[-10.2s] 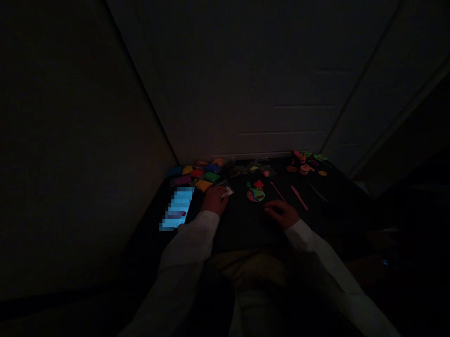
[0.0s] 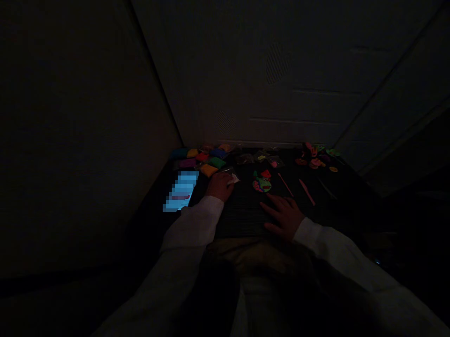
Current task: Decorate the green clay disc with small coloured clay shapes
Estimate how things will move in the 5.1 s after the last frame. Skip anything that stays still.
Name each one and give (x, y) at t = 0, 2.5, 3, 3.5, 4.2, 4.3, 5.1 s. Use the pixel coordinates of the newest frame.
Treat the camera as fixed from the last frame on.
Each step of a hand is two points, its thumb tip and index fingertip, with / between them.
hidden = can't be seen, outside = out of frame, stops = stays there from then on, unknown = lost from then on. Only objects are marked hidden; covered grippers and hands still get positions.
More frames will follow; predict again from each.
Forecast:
right hand: (267, 226)/(262, 204) (268, 222)/(261, 204) (267, 222)/(262, 202) (266, 223)/(260, 203) (266, 224)/(259, 204) (267, 223)/(260, 202) (268, 203)/(268, 200)

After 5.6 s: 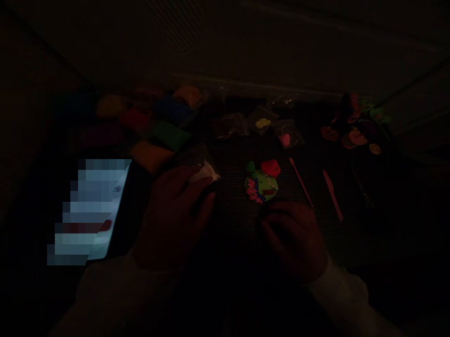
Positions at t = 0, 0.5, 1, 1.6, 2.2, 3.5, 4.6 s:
right hand: (267, 225)/(265, 221) (276, 234)/(274, 228) (289, 241)/(279, 227) (280, 274)/(264, 232) (279, 275)/(265, 230) (285, 235)/(279, 223) (276, 230)/(273, 225)

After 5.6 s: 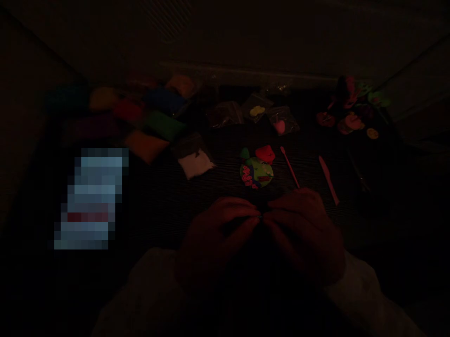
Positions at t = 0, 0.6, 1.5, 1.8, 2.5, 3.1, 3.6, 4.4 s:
thin green clay strip: (262, 216) (274, 229) (272, 226) (270, 223) (271, 227) (275, 235) (273, 235) (271, 236)
left hand: (256, 223)/(261, 215) (255, 233)/(269, 228) (252, 235)/(265, 225) (252, 233)/(266, 223) (254, 235)/(268, 227) (257, 242)/(271, 234) (250, 236)/(263, 228) (254, 241)/(264, 236)
right hand: (272, 226)/(269, 216) (278, 239)/(282, 226) (278, 239)/(277, 225) (281, 239)/(277, 223) (282, 242)/(277, 229) (281, 241)/(276, 230) (281, 243)/(280, 233) (278, 244)/(277, 235)

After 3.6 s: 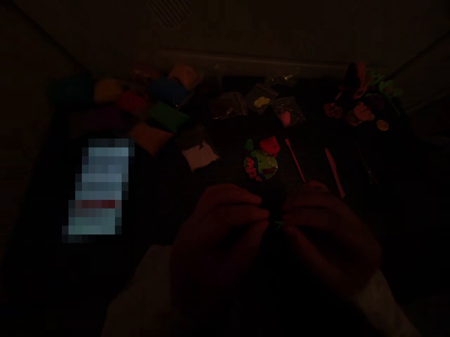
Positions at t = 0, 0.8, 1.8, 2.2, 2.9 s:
left hand: (255, 224)/(268, 216) (258, 230)/(269, 223) (258, 227)/(273, 222) (260, 226)/(271, 218) (263, 229)/(273, 222)
right hand: (285, 232)/(286, 221) (283, 233)/(282, 223) (284, 234)/(283, 224) (282, 232)/(281, 222) (278, 226)/(280, 222)

